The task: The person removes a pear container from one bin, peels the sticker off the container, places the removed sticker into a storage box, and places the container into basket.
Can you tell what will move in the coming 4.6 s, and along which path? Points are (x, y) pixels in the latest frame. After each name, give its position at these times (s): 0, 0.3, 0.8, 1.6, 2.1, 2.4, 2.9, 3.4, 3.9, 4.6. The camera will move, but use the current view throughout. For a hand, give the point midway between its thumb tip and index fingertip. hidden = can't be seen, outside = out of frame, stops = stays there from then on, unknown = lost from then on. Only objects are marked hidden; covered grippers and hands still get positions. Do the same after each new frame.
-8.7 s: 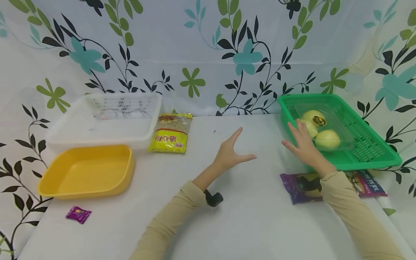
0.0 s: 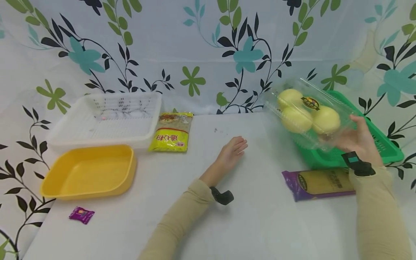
clear plastic container of pears: (307, 114) (293, 119) (272, 133) (252, 144) (234, 155) (229, 161) (225, 165) stops
left hand: (239, 139) (231, 137) (222, 135) (213, 147) (198, 159) (193, 169) (190, 175) (190, 176) (187, 167) (188, 165)
right hand: (331, 118) (320, 123) (298, 131) (283, 134) (263, 142) (257, 146) (252, 149) (250, 148) (251, 144) (230, 145)

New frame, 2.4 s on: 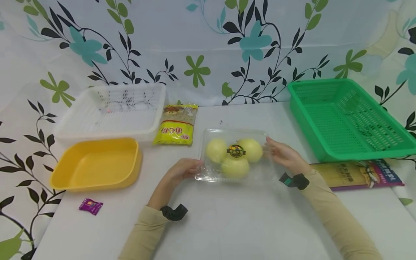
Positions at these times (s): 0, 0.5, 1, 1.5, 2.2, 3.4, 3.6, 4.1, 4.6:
right hand: (264, 139) (258, 142) (256, 141) (258, 137) (236, 139) (222, 158) stops

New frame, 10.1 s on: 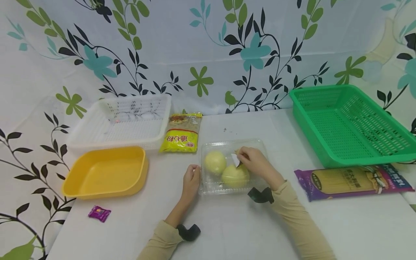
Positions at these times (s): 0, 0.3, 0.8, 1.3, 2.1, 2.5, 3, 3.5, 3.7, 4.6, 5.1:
black and gold sticker with white back: (235, 160) (236, 160) (237, 159) (239, 159) (242, 158) (243, 157) (244, 156) (245, 156) stops
right hand: (235, 157) (236, 156) (237, 156) (241, 156) (244, 153) (245, 152) (246, 151) (248, 152) (248, 153) (251, 153) (252, 153)

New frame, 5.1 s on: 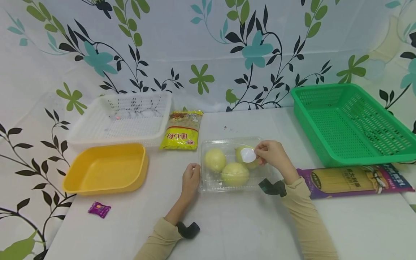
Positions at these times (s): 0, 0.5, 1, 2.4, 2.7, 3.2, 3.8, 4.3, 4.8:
black and gold sticker with white back: (248, 155) (250, 155) (251, 154) (254, 151) (250, 149) (236, 142) (215, 139) (196, 135) (174, 137)
left hand: (197, 166) (197, 166) (197, 166) (197, 166) (196, 166) (190, 166) (157, 164) (126, 165) (98, 178)
right hand: (252, 151) (254, 151) (255, 151) (258, 146) (254, 144) (241, 139) (220, 134) (201, 130) (179, 132)

